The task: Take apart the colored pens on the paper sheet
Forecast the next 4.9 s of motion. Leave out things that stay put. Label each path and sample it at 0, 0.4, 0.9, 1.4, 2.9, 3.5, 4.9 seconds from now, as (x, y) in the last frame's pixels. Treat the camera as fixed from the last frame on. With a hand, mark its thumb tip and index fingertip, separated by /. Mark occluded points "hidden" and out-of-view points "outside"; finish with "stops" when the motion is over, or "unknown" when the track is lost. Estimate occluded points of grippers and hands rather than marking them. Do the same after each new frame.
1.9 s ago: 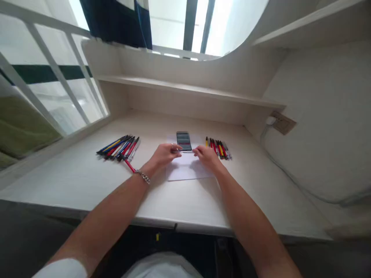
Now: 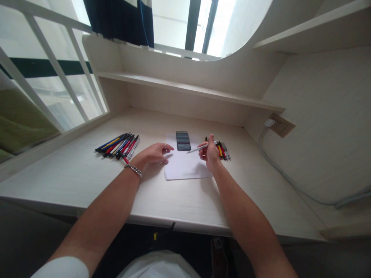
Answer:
white and grey pen: (200, 148) (191, 150) (180, 149) (177, 151) (186, 147) (185, 149) (236, 150)
right hand: (211, 132)/(201, 146) (179, 151)/(183, 152) (171, 152)/(172, 153) (171, 155)/(172, 156) (174, 147)/(176, 150) (197, 135)/(193, 144) (236, 154)/(237, 153)

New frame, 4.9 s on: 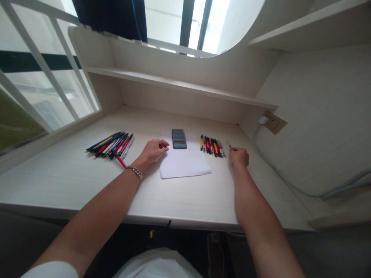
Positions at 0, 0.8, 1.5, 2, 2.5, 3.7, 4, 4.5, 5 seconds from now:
red pen barrel: (122, 162) (122, 162) (122, 162) (122, 162) (128, 169) (182, 154) (181, 156) (178, 157) (181, 153)
left hand: (169, 149)/(170, 147) (169, 150)/(170, 147) (164, 147)/(165, 146) (150, 152)/(148, 153) (130, 159)/(127, 163) (178, 155)/(179, 157) (179, 157)/(179, 157) (175, 151)/(175, 152) (179, 155)/(180, 156)
right hand: (231, 151)/(232, 150) (225, 148)/(227, 148) (195, 153)/(193, 153) (191, 157)/(190, 157) (191, 157)/(190, 158) (202, 150)/(201, 151) (200, 152)/(197, 153) (192, 157)/(190, 156) (191, 154)/(188, 153)

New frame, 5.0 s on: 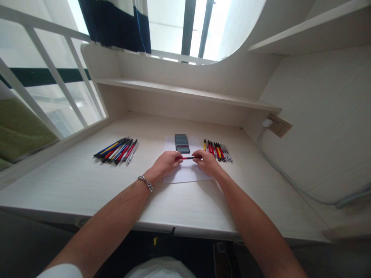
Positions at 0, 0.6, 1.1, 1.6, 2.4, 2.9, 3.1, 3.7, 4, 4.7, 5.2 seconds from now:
red pen barrel: (184, 158) (184, 157) (183, 156) (183, 158) (182, 158) (183, 157) (183, 158) (180, 158) (179, 157) (174, 156) (175, 158)
left hand: (183, 160)/(183, 161) (182, 158)/(183, 159) (182, 158)/(183, 158) (182, 159)/(182, 159) (181, 158)/(182, 161) (181, 158)/(182, 160) (181, 159)/(182, 160) (177, 162)/(187, 157) (174, 161)/(183, 158) (174, 158)/(180, 157) (176, 158)/(180, 159)

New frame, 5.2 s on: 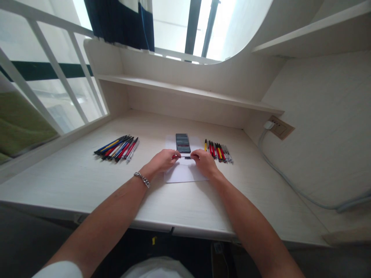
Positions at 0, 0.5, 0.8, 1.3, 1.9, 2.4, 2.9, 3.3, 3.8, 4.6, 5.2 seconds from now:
red pen barrel: (176, 157) (175, 155) (175, 157) (171, 152) (176, 154) (185, 159) (183, 158) (179, 155) (186, 158) (187, 166) (185, 166)
thin ink refill: (185, 155) (184, 154) (186, 155) (190, 162) (187, 164) (187, 164) (187, 164) (185, 163) (187, 162) (190, 161) (191, 161)
left hand: (177, 158)/(181, 158) (176, 156)/(179, 156) (178, 158)/(182, 157) (173, 154)/(175, 152) (180, 155)/(182, 155) (185, 159)/(187, 160) (182, 158)/(185, 158) (182, 156)/(183, 156) (186, 161)/(185, 158) (181, 158)/(180, 159) (182, 156)/(182, 158)
right hand: (193, 156)/(190, 157) (192, 160)/(189, 161) (191, 156)/(189, 155) (197, 161)/(195, 162) (212, 143)/(213, 139) (186, 155)/(185, 161) (187, 162)/(184, 161) (189, 165)/(184, 165) (190, 159)/(187, 158) (199, 162)/(197, 161) (195, 165)/(193, 165)

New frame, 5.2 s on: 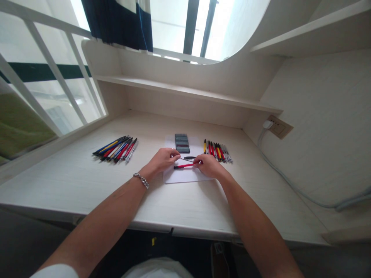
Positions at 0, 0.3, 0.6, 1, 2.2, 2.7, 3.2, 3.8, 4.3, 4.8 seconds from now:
red pen barrel: (185, 166) (187, 159) (183, 152) (183, 153) (186, 156) (180, 150) (175, 145) (177, 149) (177, 150) (183, 157)
thin ink refill: (188, 160) (188, 160) (188, 160) (188, 160) (188, 160) (188, 160) (188, 159) (193, 150) (194, 150) (191, 156)
left hand: (181, 156)/(181, 158) (187, 163)/(188, 163) (183, 157)/(182, 157) (182, 157)/(184, 155) (183, 161)/(186, 159) (183, 154)/(182, 153) (177, 149)/(178, 147) (176, 152)/(181, 150) (176, 153)/(181, 151) (180, 158)/(185, 156)
right hand: (195, 165)/(193, 165) (192, 155)/(190, 153) (191, 162)/(187, 162) (193, 156)/(190, 156) (192, 153)/(190, 154) (195, 157)/(193, 157) (196, 159)/(195, 162) (201, 152)/(197, 152) (204, 150)/(199, 151) (193, 154)/(191, 152)

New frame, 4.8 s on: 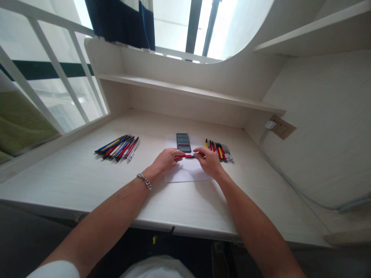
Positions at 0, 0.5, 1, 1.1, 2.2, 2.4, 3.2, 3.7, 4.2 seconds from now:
black pen grip section: (191, 157) (190, 157) (191, 153) (191, 153) (191, 153) (192, 153) (201, 149) (201, 150) (195, 153)
thin ink refill: (193, 156) (192, 146) (191, 150) (191, 150) (191, 150) (191, 151) (191, 150) (190, 152) (189, 154)
right hand: (194, 153)/(192, 152) (193, 158)/(191, 158) (201, 153)/(198, 153) (204, 150)/(201, 150) (196, 155)/(193, 149) (193, 154)/(193, 152) (205, 151)/(204, 149) (205, 151)/(203, 149) (200, 154)/(198, 152)

